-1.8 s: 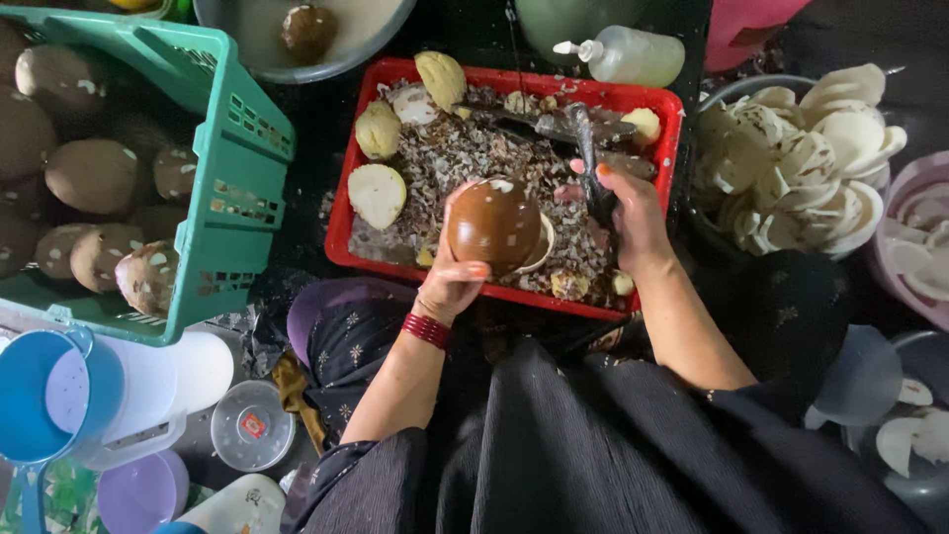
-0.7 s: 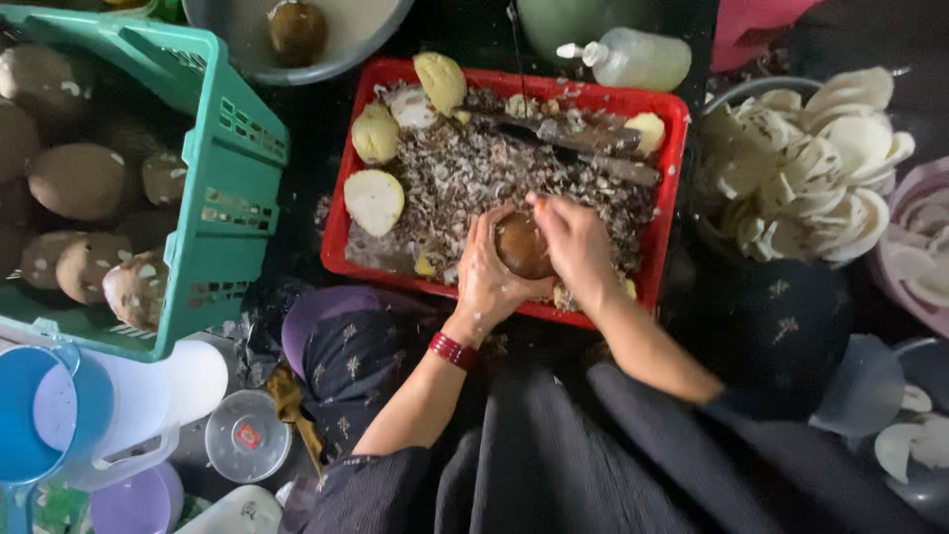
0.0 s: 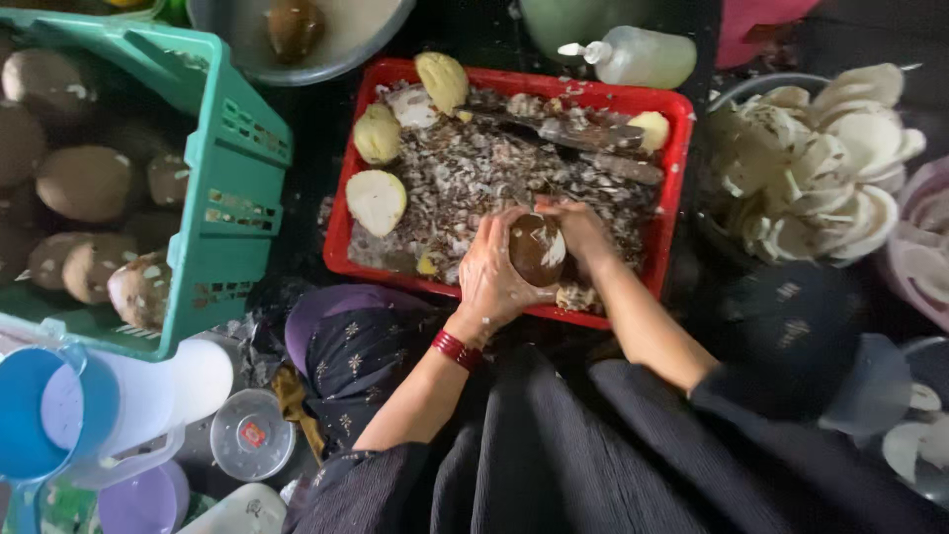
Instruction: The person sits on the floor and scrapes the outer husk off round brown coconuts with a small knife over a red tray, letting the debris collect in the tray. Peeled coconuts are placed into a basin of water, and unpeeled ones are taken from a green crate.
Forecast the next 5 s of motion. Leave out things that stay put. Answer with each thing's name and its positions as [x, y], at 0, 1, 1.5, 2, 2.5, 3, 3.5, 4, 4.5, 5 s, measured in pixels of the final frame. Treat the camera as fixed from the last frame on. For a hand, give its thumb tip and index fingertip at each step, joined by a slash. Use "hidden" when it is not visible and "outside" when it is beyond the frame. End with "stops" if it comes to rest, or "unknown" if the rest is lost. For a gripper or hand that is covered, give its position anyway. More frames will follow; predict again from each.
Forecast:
coconut being peeled: [535, 249] [522, 240] [523, 232] [526, 239] [538, 246] [529, 238] [532, 235] [512, 228] stops
black-handled peeler: hidden [534, 184] [490, 242] [530, 196] [536, 186] [542, 176] [548, 166] [508, 227] [511, 206] [511, 222]
left hand: [553, 283]/[516, 213] [542, 268]/[511, 204] [532, 262]/[520, 193] [549, 279]/[517, 203] [537, 273]/[538, 201] [539, 268]/[516, 203] [552, 276]/[516, 193] [542, 260]/[512, 196] [536, 263]/[507, 188] [540, 253]/[513, 189]

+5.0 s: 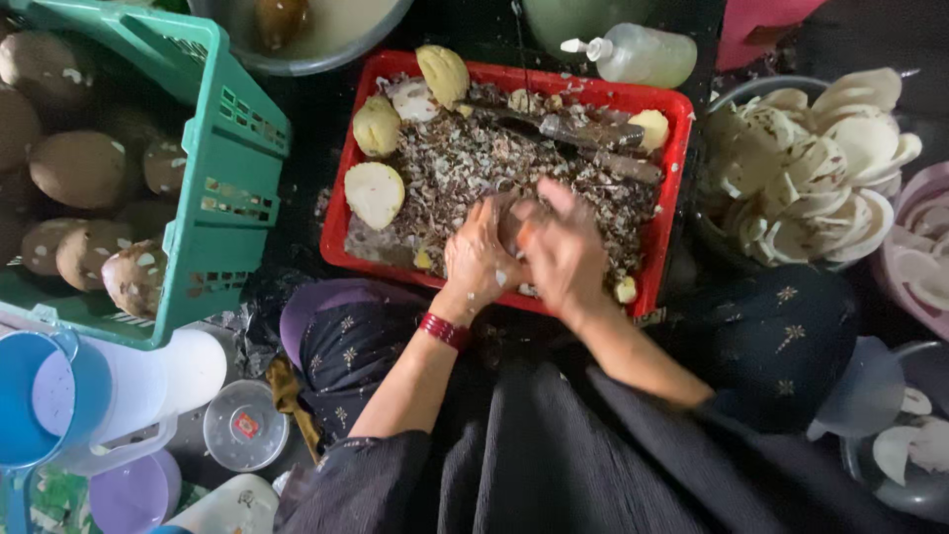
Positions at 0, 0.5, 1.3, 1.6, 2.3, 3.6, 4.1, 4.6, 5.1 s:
black-handled peeler: [512, 223] [511, 226] [509, 231] [515, 215] hidden hidden [544, 168] [518, 206] [488, 224]
left hand: [540, 255]/[515, 190] [539, 271]/[516, 195] [537, 250]/[513, 186] [541, 267]/[518, 198] [537, 274]/[514, 194] [542, 272]/[519, 194] [542, 277]/[519, 185] [540, 264]/[515, 189] [537, 246]/[518, 182]
right hand: [527, 217]/[521, 208] [530, 193]/[523, 194] [525, 222]/[528, 202] [527, 214]/[524, 205] [534, 194]/[523, 191] [532, 199]/[526, 200] [547, 193]/[537, 194] [532, 210]/[531, 198] [528, 224]/[527, 206]

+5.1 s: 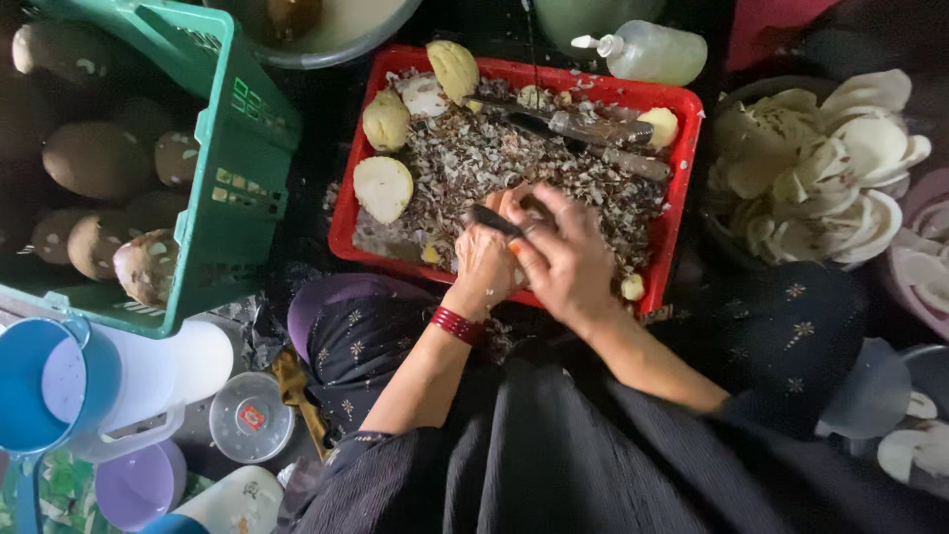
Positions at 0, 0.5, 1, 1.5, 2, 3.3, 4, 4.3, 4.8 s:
coconut being peeled: [519, 220] [529, 223] [530, 225] [528, 220] [539, 225] [532, 219] [535, 229] [533, 222] [527, 226]
black-handled peeler: [498, 223] [497, 229] [535, 192] [560, 203] hidden hidden hidden hidden hidden
left hand: [547, 245]/[530, 181] [549, 245]/[519, 173] [544, 257]/[526, 184] [545, 247]/[524, 186] [548, 265]/[526, 191] [551, 257]/[516, 175] [520, 269]/[543, 198] [565, 261]/[510, 187] [553, 249]/[519, 184]
right hand: [538, 223]/[538, 205] [534, 228]/[532, 213] [540, 216]/[537, 206] [541, 202]/[534, 203] [540, 190]/[530, 199] [549, 191]/[546, 185] [564, 181]/[554, 185] [569, 184]/[553, 183] [533, 196]/[528, 200]

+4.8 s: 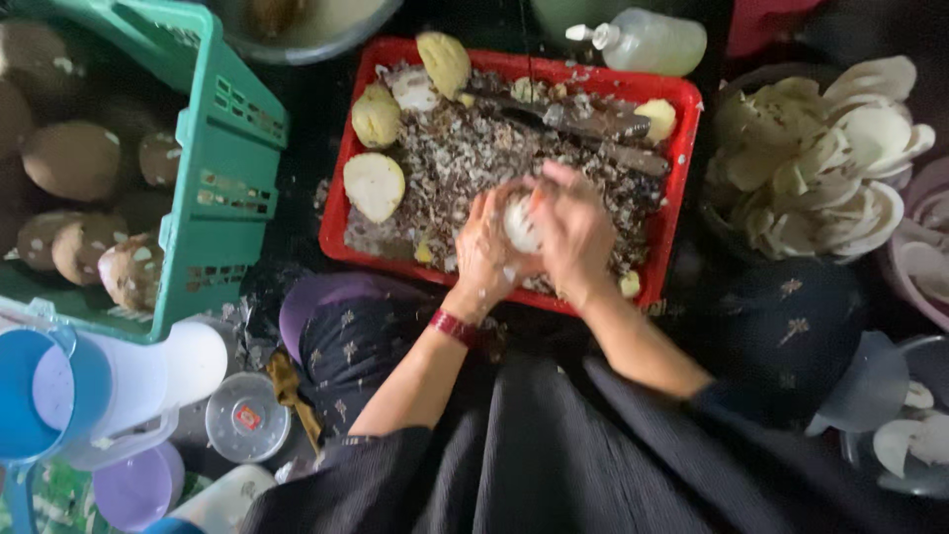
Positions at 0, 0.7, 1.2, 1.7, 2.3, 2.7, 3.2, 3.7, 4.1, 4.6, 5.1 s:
black-handled peeler: hidden [505, 191] [516, 199] [522, 185] [528, 167] [533, 154] [523, 162] [545, 169] [536, 154] hidden hidden
left hand: [550, 248]/[515, 181] [550, 261]/[526, 181] [554, 246]/[510, 168] [556, 253]/[525, 179] [534, 259]/[530, 171] [552, 250]/[521, 179] [548, 258]/[518, 185] [547, 255]/[533, 175] [553, 251]/[518, 177] [547, 261]/[528, 178] [559, 257]/[525, 179]
right hand: [529, 194]/[524, 197] [544, 192]/[543, 188] [544, 194]/[541, 189] [540, 186]/[536, 188] [563, 173]/[545, 179] [535, 175]/[526, 191] [533, 179]/[522, 183] [559, 170]/[545, 183] [538, 169]/[527, 187] [539, 179]/[533, 191] [558, 173]/[547, 180]

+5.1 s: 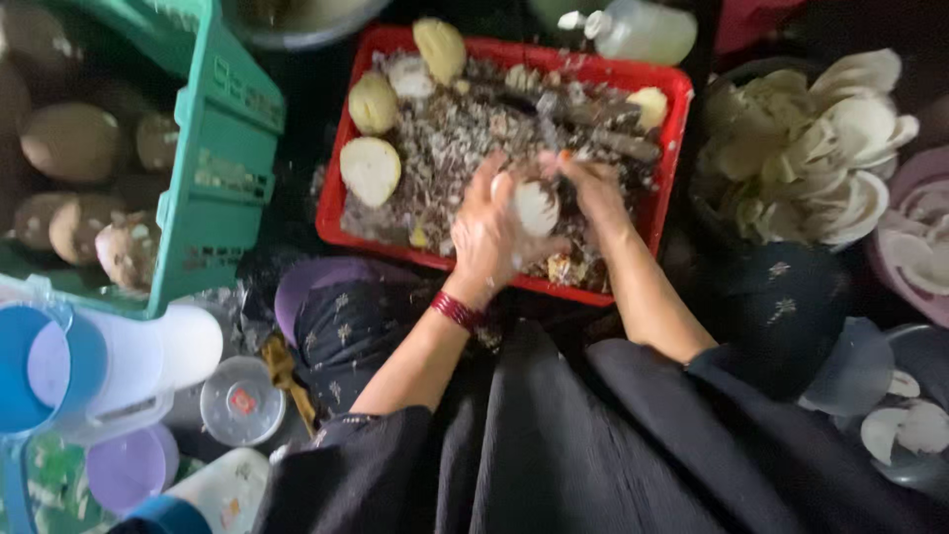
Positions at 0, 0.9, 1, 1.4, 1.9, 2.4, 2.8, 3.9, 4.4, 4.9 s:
coconut being peeled: [531, 205] [532, 208] [523, 205] [526, 203] [513, 219] [522, 205] [520, 200] [520, 205] [535, 205] [521, 200]
black-handled peeler: hidden hidden [510, 170] [501, 179] [489, 192] hidden hidden hidden hidden hidden
left hand: [555, 247]/[522, 169] [550, 244]/[511, 177] [547, 243]/[510, 192] [547, 229]/[515, 163] [530, 228]/[516, 167] [540, 245]/[513, 156] [542, 229]/[503, 156] [546, 216]/[514, 155] [540, 233]/[514, 161] [542, 218]/[514, 160]
right hand: [554, 165]/[544, 173] [526, 173]/[525, 174] [529, 182]/[533, 186] [552, 177]/[541, 187] [524, 180]/[524, 175] [521, 188]/[523, 184] [552, 176]/[544, 179] [544, 170]/[537, 172] [541, 171]/[537, 172] [535, 180]/[530, 170]

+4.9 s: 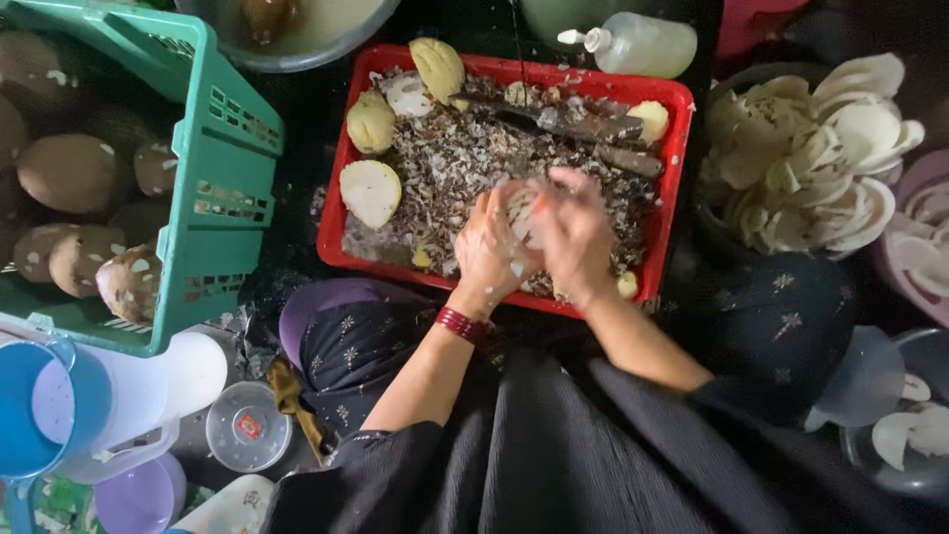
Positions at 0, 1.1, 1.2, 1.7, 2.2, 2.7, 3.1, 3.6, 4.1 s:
coconut being peeled: [523, 217] [521, 221] [523, 219] [501, 186] [302, 5] [328, 26] [325, 13] [394, 132] [425, 142]
long knife with thick handle: [560, 120] [560, 120] [560, 120] [560, 120] hidden hidden hidden [553, 114] [506, 126]
left hand: [545, 234]/[516, 177] [557, 265]/[505, 179] [554, 253]/[515, 174] [526, 214]/[493, 145] [337, 26]/outside [345, 6]/outside outside [344, 134]/[389, 107] [367, 140]/[420, 116]
right hand: [538, 198]/[532, 187] [550, 186]/[546, 184] [541, 196]/[537, 189] [545, 136]/[536, 129] [374, 15]/[374, 9] outside [439, 71]/[418, 45] [601, 138]/[583, 106] [530, 174]/[535, 168]

